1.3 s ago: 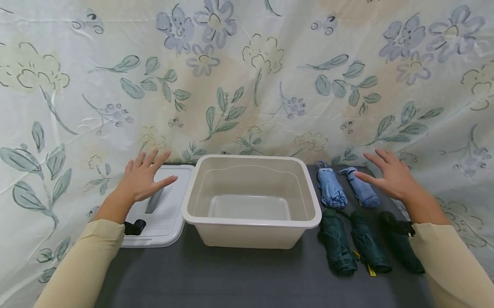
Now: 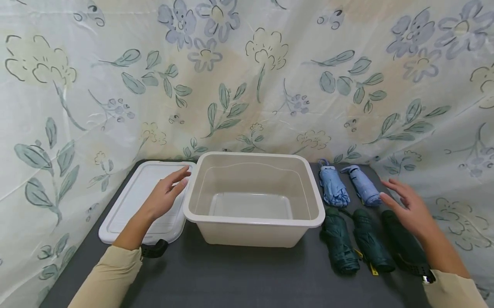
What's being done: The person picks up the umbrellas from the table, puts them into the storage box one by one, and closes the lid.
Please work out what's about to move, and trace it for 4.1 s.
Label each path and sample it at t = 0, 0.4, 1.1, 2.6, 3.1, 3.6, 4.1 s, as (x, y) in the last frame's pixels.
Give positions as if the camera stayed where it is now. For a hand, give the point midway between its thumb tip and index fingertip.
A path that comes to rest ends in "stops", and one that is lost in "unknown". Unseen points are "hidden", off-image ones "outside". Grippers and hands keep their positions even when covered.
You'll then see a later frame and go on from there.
right hand: (385, 189) (390, 203) (397, 221) (396, 236) stops

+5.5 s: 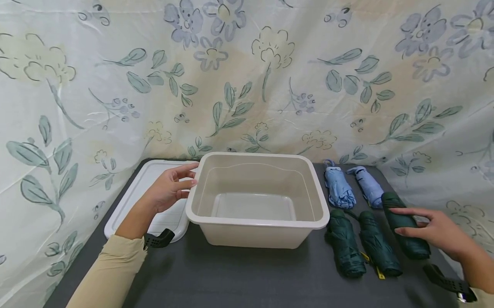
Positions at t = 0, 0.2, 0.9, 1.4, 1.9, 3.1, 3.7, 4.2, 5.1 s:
dark green folded umbrella: (405, 225) (401, 222) (378, 209) (363, 196) (337, 186) (277, 179) (253, 182) (245, 184) (233, 193)
right hand: (396, 219) (391, 216) (371, 203) (357, 190) (331, 178) (273, 167) (248, 172) (239, 175) (226, 187)

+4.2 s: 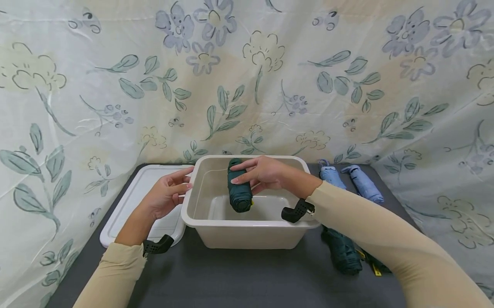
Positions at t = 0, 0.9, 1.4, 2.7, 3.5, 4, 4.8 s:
dark green folded umbrella: (239, 185) (228, 194) (224, 200) (218, 208) stops
right hand: (233, 176) (220, 188) (217, 196) (212, 196) (239, 174) (269, 166) (323, 158)

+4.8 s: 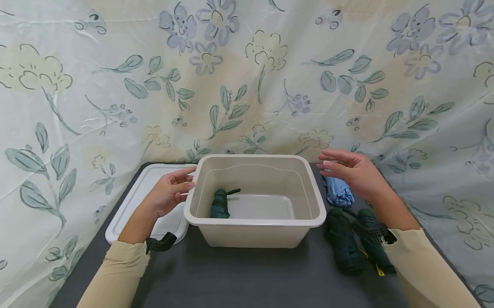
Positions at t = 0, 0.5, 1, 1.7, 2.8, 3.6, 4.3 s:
right hand: (325, 158) (350, 178) (363, 197) (376, 219) (370, 231) stops

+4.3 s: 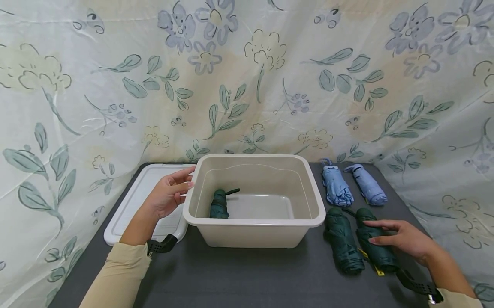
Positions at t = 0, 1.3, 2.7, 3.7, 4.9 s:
dark green folded umbrella with yellow tag: (376, 240) (375, 241) (376, 226) (359, 203) (334, 188)
right hand: (371, 232) (370, 232) (371, 216) (356, 195) (332, 177)

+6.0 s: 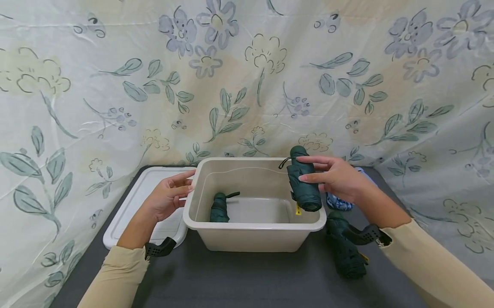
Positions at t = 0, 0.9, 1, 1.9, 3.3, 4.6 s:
dark green folded umbrella with yellow tag: (304, 179) (277, 182) (275, 183) (257, 187) (243, 200) (239, 211)
right hand: (301, 168) (273, 171) (271, 172) (251, 178) (236, 195) (232, 193)

